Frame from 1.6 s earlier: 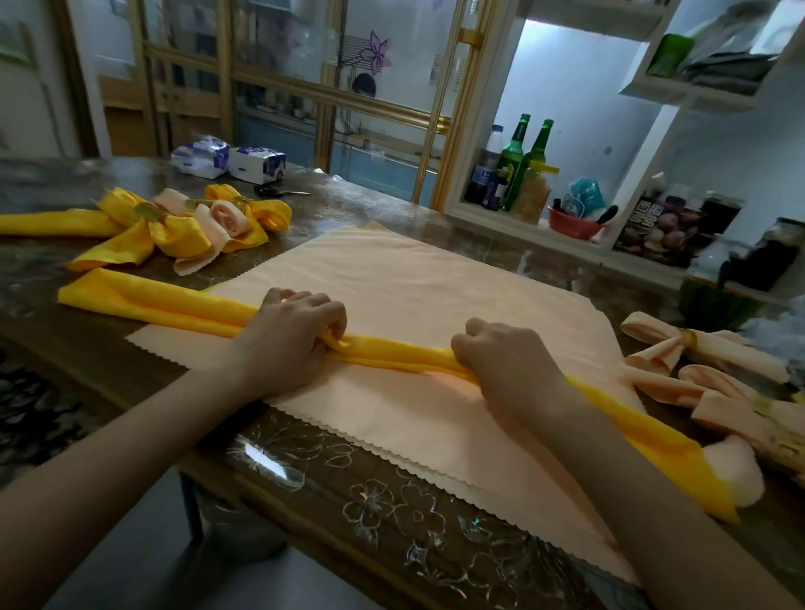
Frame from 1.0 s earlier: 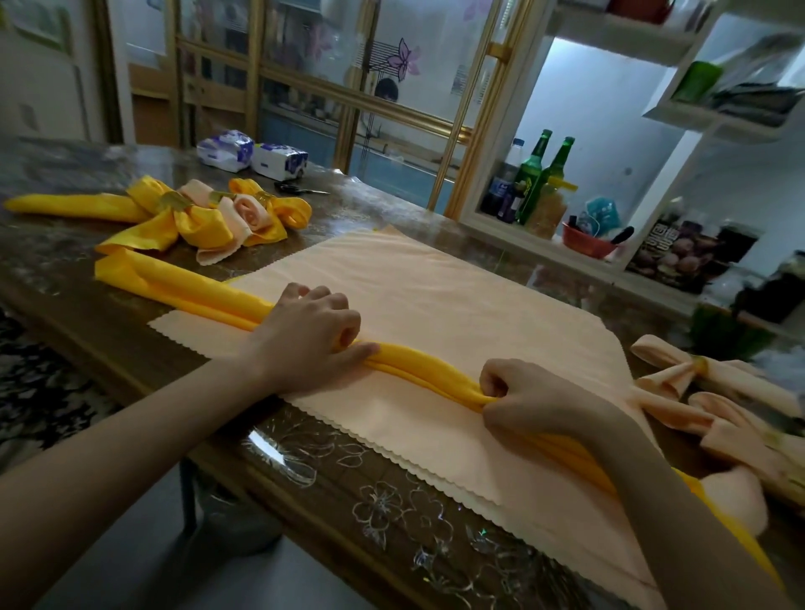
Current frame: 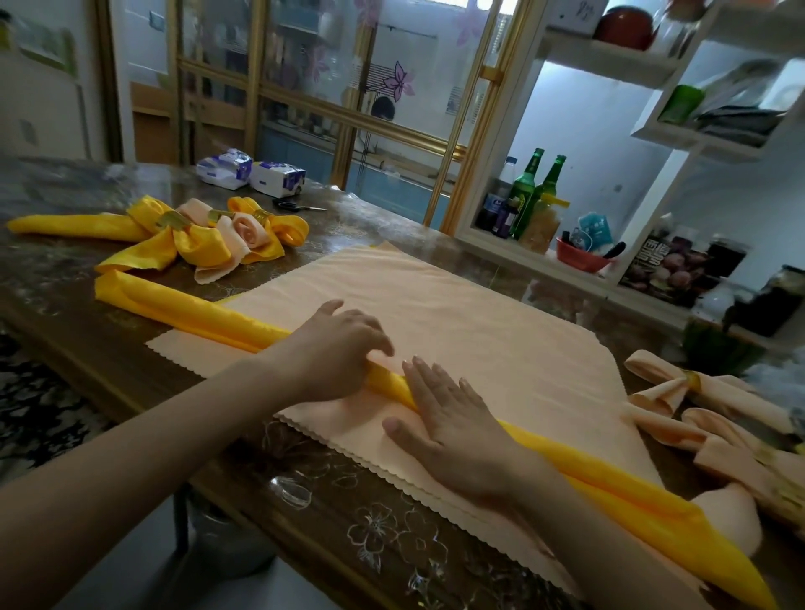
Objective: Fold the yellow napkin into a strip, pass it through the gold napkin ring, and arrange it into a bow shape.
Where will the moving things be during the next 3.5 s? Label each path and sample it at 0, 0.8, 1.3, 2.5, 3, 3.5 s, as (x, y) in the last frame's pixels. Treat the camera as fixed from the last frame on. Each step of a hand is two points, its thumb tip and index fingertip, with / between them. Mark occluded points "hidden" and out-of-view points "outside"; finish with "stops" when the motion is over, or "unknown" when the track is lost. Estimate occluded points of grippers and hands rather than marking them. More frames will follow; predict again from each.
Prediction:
yellow napkin: (396, 386) (449, 410) (458, 414) (406, 397) (395, 391) (412, 412)
left hand: (381, 352)/(408, 343) (455, 391)/(449, 369) (456, 395)/(466, 367) (403, 369)/(419, 362) unknown
right hand: (386, 417)/(401, 355) (588, 468)/(570, 453) (583, 467)/(568, 460) (409, 405)/(400, 392) (402, 402)/(392, 372) (428, 393)/(406, 396)

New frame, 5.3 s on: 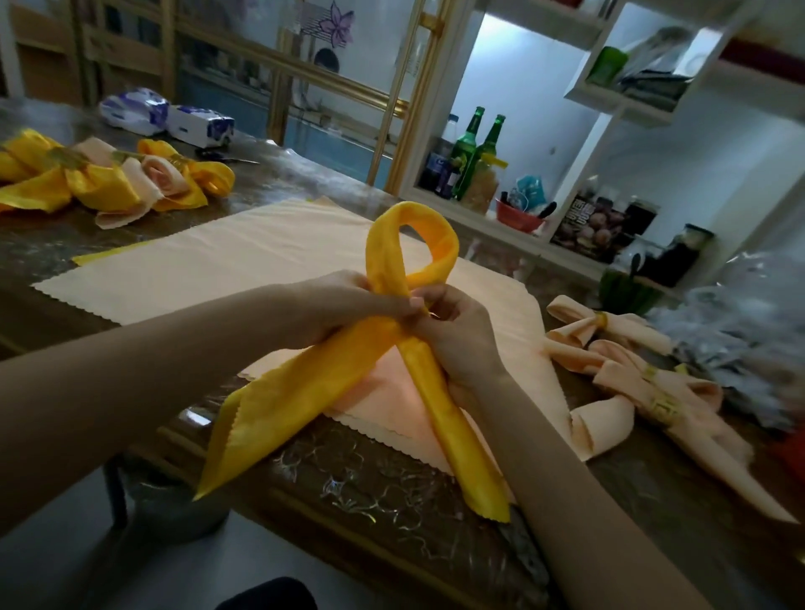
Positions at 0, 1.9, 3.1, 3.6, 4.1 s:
yellow napkin: (390, 308) (364, 315) (345, 318) stops
gold napkin ring: hidden (424, 322) (438, 358) (432, 361) (418, 339)
left hand: (430, 301)/(416, 302) (368, 313)/(318, 247) (420, 338)/(421, 329) (455, 374)/(457, 316) (430, 346)/(428, 296)
right hand: (400, 313)/(404, 296) (426, 331)/(423, 286) (435, 363)/(427, 311) (436, 358)/(428, 294) (476, 320)/(470, 299)

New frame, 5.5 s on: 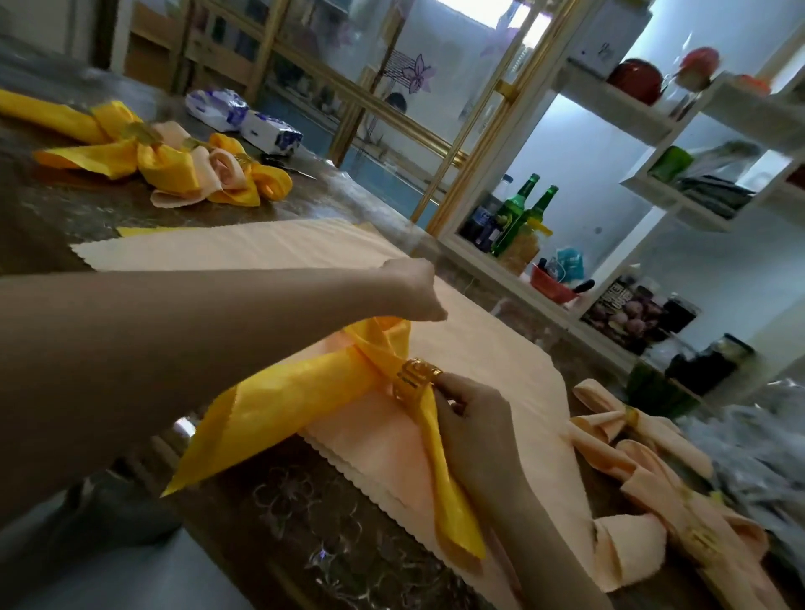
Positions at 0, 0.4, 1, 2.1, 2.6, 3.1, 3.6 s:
yellow napkin: (377, 358) (386, 365) (384, 398) (424, 366) (413, 346) (427, 354) (440, 362)
gold napkin ring: (415, 381) (428, 387) (437, 389) (400, 349) (438, 345) (442, 352) (447, 358)
left hand: (445, 304)/(429, 281) (415, 348)/(400, 312) (420, 375)/(433, 370) (410, 372)/(440, 322) (420, 306)/(387, 323) unknown
right hand: (423, 376)/(403, 366) (441, 380)/(425, 389) (419, 395)/(415, 385) (462, 348)/(448, 359) (470, 357)/(453, 358) unknown

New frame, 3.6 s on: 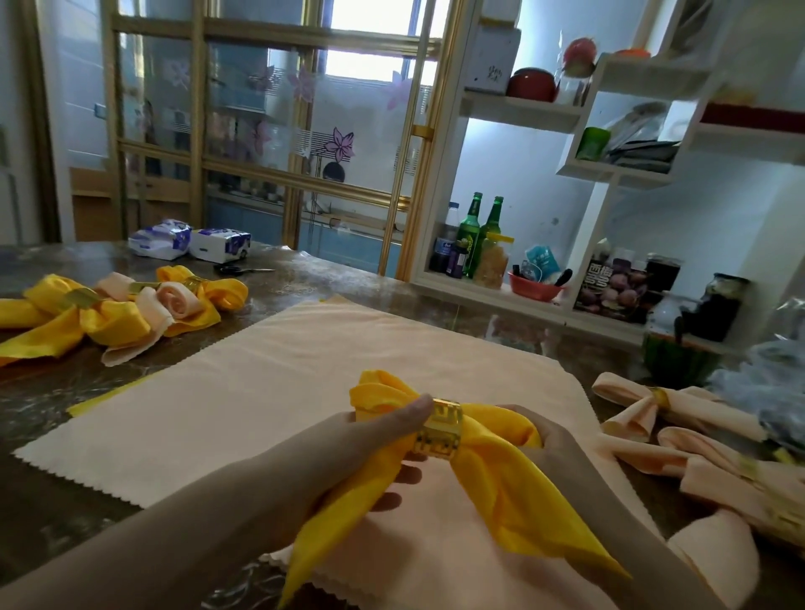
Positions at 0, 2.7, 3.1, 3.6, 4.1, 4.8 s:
yellow napkin: (434, 434) (403, 447) (415, 471) (421, 453) (413, 475) (420, 500)
gold napkin ring: (439, 428) (396, 422) (423, 434) (428, 424) (406, 437) (437, 466)
left hand: (443, 411)/(440, 438) (412, 431)/(423, 437) (430, 448)/(443, 443) (443, 429)/(454, 432) (419, 438)/(437, 442) (449, 465)/(458, 451)
right hand: (464, 431)/(481, 412) (424, 459)/(418, 443) (413, 473)/(403, 521) (397, 479)/(410, 483) (421, 473)/(447, 525) (432, 451)/(412, 431)

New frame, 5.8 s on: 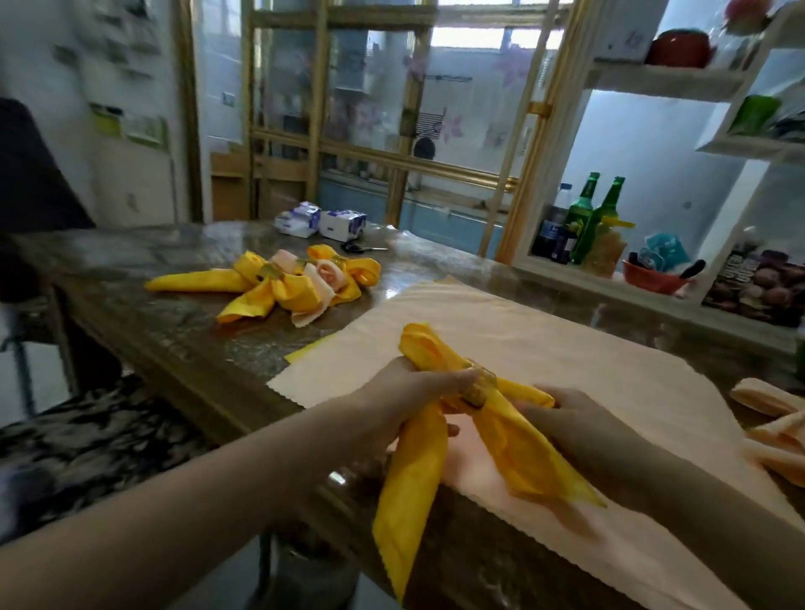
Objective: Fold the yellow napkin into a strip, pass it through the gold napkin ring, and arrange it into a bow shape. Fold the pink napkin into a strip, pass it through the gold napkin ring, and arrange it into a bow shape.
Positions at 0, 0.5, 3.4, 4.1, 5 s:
yellow napkin: (459, 402) (204, 287) (241, 290) stops
gold napkin ring: (477, 385) (226, 280) (238, 279) stops
pink napkin: (522, 371) (522, 371) (500, 394) (472, 389) (444, 387)
left hand: (482, 369)/(476, 370) (228, 260)/(202, 268) (458, 315)/(443, 296) (462, 376)/(441, 348) (429, 352)/(425, 349)
right hand: (495, 396)/(495, 400) (229, 289)/(248, 301) (613, 409)/(618, 370) (498, 385)/(501, 363) (434, 371)/(432, 361)

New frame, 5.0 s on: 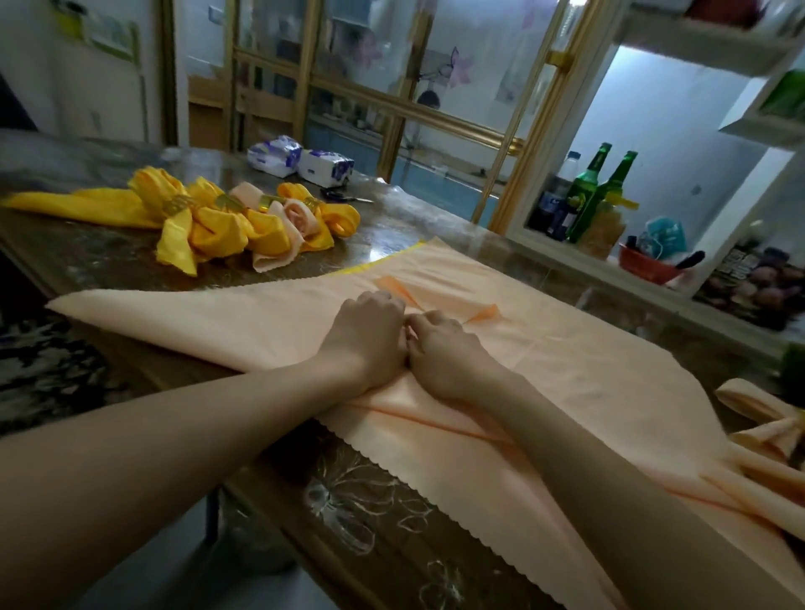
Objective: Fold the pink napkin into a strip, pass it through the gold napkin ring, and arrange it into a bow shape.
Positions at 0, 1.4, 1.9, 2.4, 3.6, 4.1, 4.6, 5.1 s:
pink napkin: (415, 358) (457, 365) (470, 358) (456, 406) (432, 383) (437, 383) (456, 435) (469, 398)
left hand: (401, 318)/(398, 313) (454, 339)/(434, 341) (370, 361)/(401, 354) (419, 412)/(402, 356) (427, 381)/(416, 327) (424, 389)/(425, 328) (468, 416)/(444, 367) (579, 472)/(551, 410)
right hand: (405, 339)/(404, 329) (539, 432)/(512, 405) (615, 444)/(563, 414) (516, 474)/(505, 408) (454, 286)/(460, 296) (453, 306)/(452, 296) (481, 384)/(479, 351) (692, 517)/(659, 449)

